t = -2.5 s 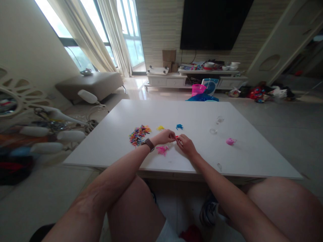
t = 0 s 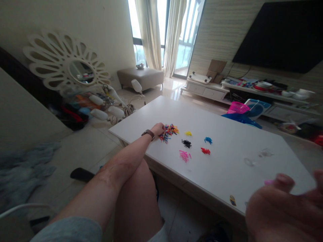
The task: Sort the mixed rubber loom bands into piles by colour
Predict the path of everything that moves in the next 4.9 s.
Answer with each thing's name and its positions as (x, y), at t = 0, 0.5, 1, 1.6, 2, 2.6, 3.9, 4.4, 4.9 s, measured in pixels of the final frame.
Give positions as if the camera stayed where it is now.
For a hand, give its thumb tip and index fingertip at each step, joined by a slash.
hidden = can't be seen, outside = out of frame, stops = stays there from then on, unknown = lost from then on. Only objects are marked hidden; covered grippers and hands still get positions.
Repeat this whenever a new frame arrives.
left hand: (163, 132)/(165, 132) (167, 131)/(167, 130) (166, 133)/(167, 133) (169, 132)/(170, 130) (169, 132)/(169, 130) (173, 134)/(174, 131) (181, 140)/(184, 137) (187, 142)/(188, 138) (184, 136)/(184, 132)

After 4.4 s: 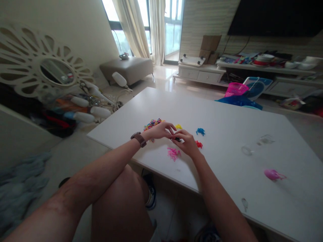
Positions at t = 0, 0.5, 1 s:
left hand: (174, 138)/(176, 133) (172, 132)/(172, 127) (172, 134)/(171, 129)

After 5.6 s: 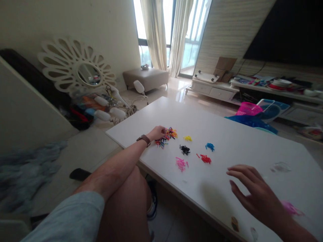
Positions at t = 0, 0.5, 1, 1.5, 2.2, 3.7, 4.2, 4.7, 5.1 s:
blue loom band: hidden hidden hidden (218, 171) (221, 171) (218, 175) (217, 171) (219, 168) (218, 161)
left hand: (167, 136)/(165, 136) (165, 136)/(165, 137) (179, 140)/(178, 140) (220, 174)/(216, 167) (198, 154)/(198, 151) (216, 177)/(216, 177) (220, 172)/(216, 173) (207, 157)/(207, 155) (177, 130)/(178, 129)
right hand: (232, 186)/(226, 178) (227, 185)/(223, 183) (226, 182)/(221, 178) (221, 178)/(216, 170) (224, 174)/(223, 176) (221, 178)/(221, 180) (220, 181)/(215, 175) (222, 178)/(216, 172) (218, 172)/(215, 163)

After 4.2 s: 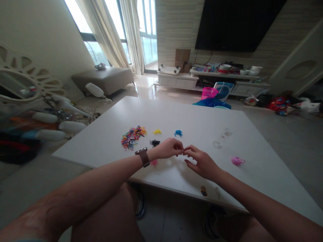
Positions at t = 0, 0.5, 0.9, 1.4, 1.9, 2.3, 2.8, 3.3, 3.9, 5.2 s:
blue loom band: (183, 153) (186, 149) (186, 144) (179, 135) hidden hidden hidden hidden hidden hidden
left hand: (185, 153)/(183, 155) (173, 144)/(174, 142) (142, 127)/(143, 126) (126, 133)/(127, 131) (131, 138)/(132, 136) (133, 132)/(131, 132) (134, 132)/(132, 132) (132, 132)/(131, 132) (131, 134)/(131, 132) (130, 129)/(130, 128)
right hand: (187, 161)/(182, 157) (189, 158)/(184, 154) (188, 153)/(185, 146) (181, 138)/(180, 136) (191, 149)/(189, 147) (195, 155)/(194, 155) (195, 158)/(194, 158) (195, 160)/(193, 159) (196, 162)/(194, 161) (195, 165)/(193, 164)

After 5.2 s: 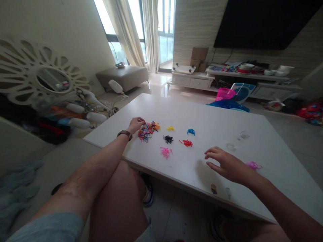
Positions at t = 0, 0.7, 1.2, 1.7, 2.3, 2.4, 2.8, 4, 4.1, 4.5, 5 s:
red loom band: hidden hidden hidden hidden hidden hidden hidden (172, 137) (174, 138) (184, 132) (189, 141)
left hand: (146, 123)/(145, 123) (149, 125)/(147, 123) (149, 125)/(148, 124) (149, 125)/(147, 124) (150, 126)/(150, 124) (150, 126)/(151, 123) (148, 125)/(148, 123) (173, 137)/(174, 136) (175, 137)/(175, 137) (175, 134)/(171, 134) (170, 132)/(167, 131)
right hand: (207, 163)/(205, 162) (208, 164)/(205, 164) (208, 165)/(205, 164) (208, 165)/(205, 165) (208, 166)/(205, 166) (208, 166)/(205, 166) (208, 167)/(206, 167) (172, 138)/(170, 139) (172, 139)/(171, 139) (185, 133)/(185, 135) (191, 141)/(191, 143)

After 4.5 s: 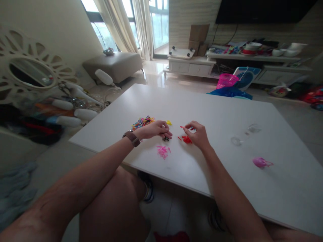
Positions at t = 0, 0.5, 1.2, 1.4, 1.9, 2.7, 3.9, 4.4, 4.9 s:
red loom band: (182, 127) (189, 137) hidden hidden hidden hidden hidden hidden hidden
left hand: (172, 130)/(168, 131) (166, 128)/(163, 127) (166, 130)/(165, 128) (166, 131)/(166, 129) (156, 125)/(155, 124) (147, 135)/(146, 134) (171, 137)/(172, 133) (170, 137)/(170, 137) (171, 136)/(171, 137)
right hand: (184, 128)/(184, 131) (191, 137)/(191, 139) (180, 139)/(178, 141) (181, 138)/(181, 140) (181, 135)/(180, 136) (182, 135)/(181, 136) (174, 137)/(173, 139) (175, 136)/(175, 138) (176, 135)/(175, 138)

